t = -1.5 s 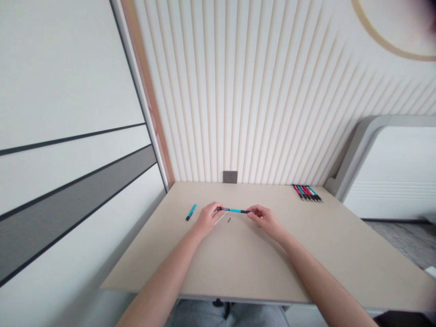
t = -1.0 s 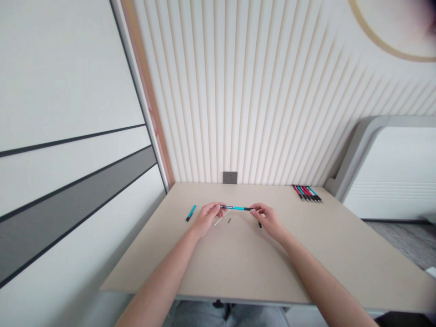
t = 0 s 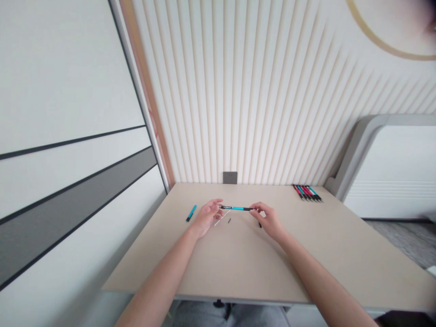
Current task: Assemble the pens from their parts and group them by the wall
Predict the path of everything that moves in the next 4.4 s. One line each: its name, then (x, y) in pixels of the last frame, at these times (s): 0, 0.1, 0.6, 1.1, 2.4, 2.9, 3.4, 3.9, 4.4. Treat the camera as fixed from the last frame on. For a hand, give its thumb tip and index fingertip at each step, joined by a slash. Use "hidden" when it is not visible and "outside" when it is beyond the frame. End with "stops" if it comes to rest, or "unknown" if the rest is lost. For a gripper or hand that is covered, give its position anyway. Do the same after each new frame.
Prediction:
teal and black pen: (237, 208) (238, 210) (237, 210) (239, 209) (292, 197) (293, 190) stops
left hand: (220, 207)/(223, 203) (221, 207)/(224, 204) (221, 208)/(225, 206) (225, 211)/(226, 207) (222, 213)/(224, 217) (221, 214)/(224, 218) (219, 212)/(222, 213) (212, 211)/(217, 208) (195, 211)/(195, 210)
right hand: (252, 211)/(250, 211) (252, 212)/(250, 212) (252, 211)/(250, 211) (252, 211)/(250, 211) (302, 207)/(299, 205) (302, 199)/(300, 198) (299, 197)/(298, 194) (259, 210)/(255, 210) (260, 210)/(258, 211)

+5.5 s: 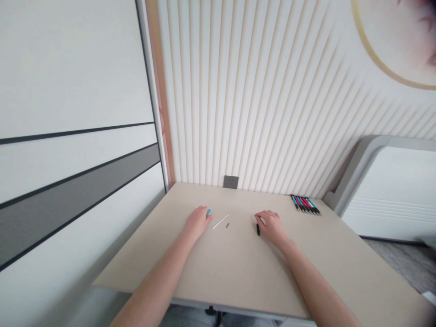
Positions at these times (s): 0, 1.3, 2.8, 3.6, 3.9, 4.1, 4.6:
teal pen barrel with black clip: (208, 213) (226, 221) (230, 222) (222, 209) (222, 210) (225, 214) (227, 215)
white ink refill: (220, 222) hidden hidden (219, 222) (223, 219) (240, 216) (246, 215)
left hand: (211, 216)/(210, 215) (233, 226)/(237, 220) (230, 225)/(234, 221) (216, 214)/(217, 214) (215, 214)/(217, 214) (217, 217)/(219, 216) (218, 218)/(220, 217)
right hand: (258, 217)/(255, 219) (236, 230)/(234, 230) (241, 223)/(240, 223) (226, 217)/(223, 218) (232, 216)/(231, 219) (248, 216)/(246, 218) (256, 215)/(254, 218)

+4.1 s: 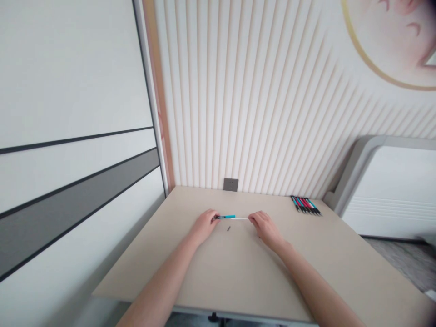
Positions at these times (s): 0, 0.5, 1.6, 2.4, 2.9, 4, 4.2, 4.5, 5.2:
teal pen barrel with black clip: (226, 217) (228, 218) (228, 216) (228, 215) (229, 217) (223, 208) (224, 207) (227, 212) (226, 214)
white ink refill: (242, 219) (247, 218) (243, 215) (243, 215) (242, 217) (238, 203) (239, 203) (241, 210) (242, 214)
black pen grip section: (260, 231) (260, 231) (260, 231) (257, 213) (252, 215) (249, 221) (241, 229) (242, 227) (242, 224)
small metal spring: (228, 229) (228, 229) (228, 229) (228, 229) (228, 229) (228, 229) (228, 229) (228, 229) (251, 214)
right hand: (250, 219)/(247, 221) (258, 218)/(255, 221) (259, 216)/(253, 213) (262, 212)/(259, 210) (257, 216)/(255, 213) (254, 219)/(252, 219) (248, 228)/(245, 227) (237, 231)/(230, 226) (254, 218)/(249, 219)

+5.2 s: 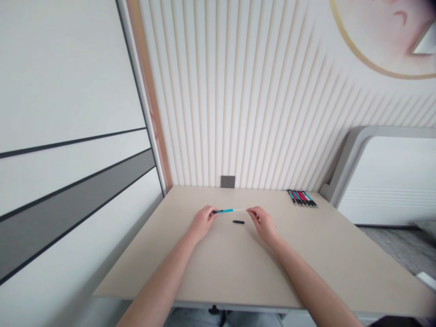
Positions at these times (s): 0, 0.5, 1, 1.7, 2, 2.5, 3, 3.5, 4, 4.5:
black pen grip section: (238, 222) (238, 222) (238, 222) (238, 222) (238, 222) (238, 222) (238, 222) (250, 209) (249, 210) (243, 217)
right hand: (250, 213)/(245, 214) (252, 212)/(249, 210) (252, 211)/(249, 210) (252, 212)/(249, 211) (251, 213)/(248, 211) (249, 214)/(247, 208) (244, 224)/(241, 223) (254, 212)/(251, 211) (254, 212)/(251, 210) (247, 217)/(245, 220)

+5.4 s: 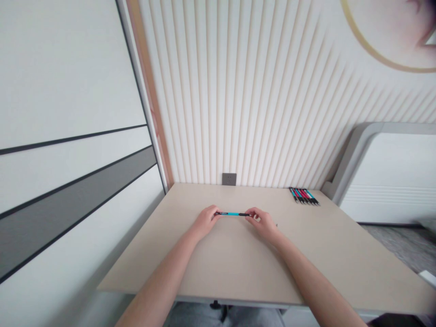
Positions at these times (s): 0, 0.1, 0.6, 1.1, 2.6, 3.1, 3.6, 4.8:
right hand: (247, 216)/(246, 215) (248, 215)/(248, 223) (248, 215)/(248, 222) (247, 215)/(247, 219) (247, 216)/(251, 230) (246, 218)/(244, 218) (247, 217)/(247, 226) (247, 218)/(245, 220)

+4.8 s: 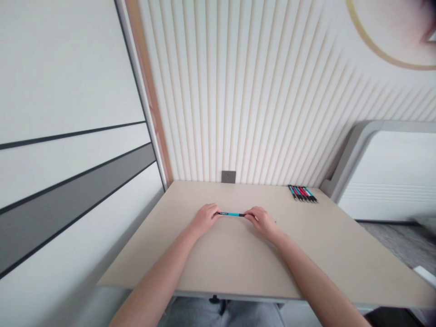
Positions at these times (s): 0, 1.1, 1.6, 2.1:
right hand: (247, 215)/(244, 217) (247, 214)/(250, 225) (258, 203)/(256, 208) (272, 225)/(274, 222)

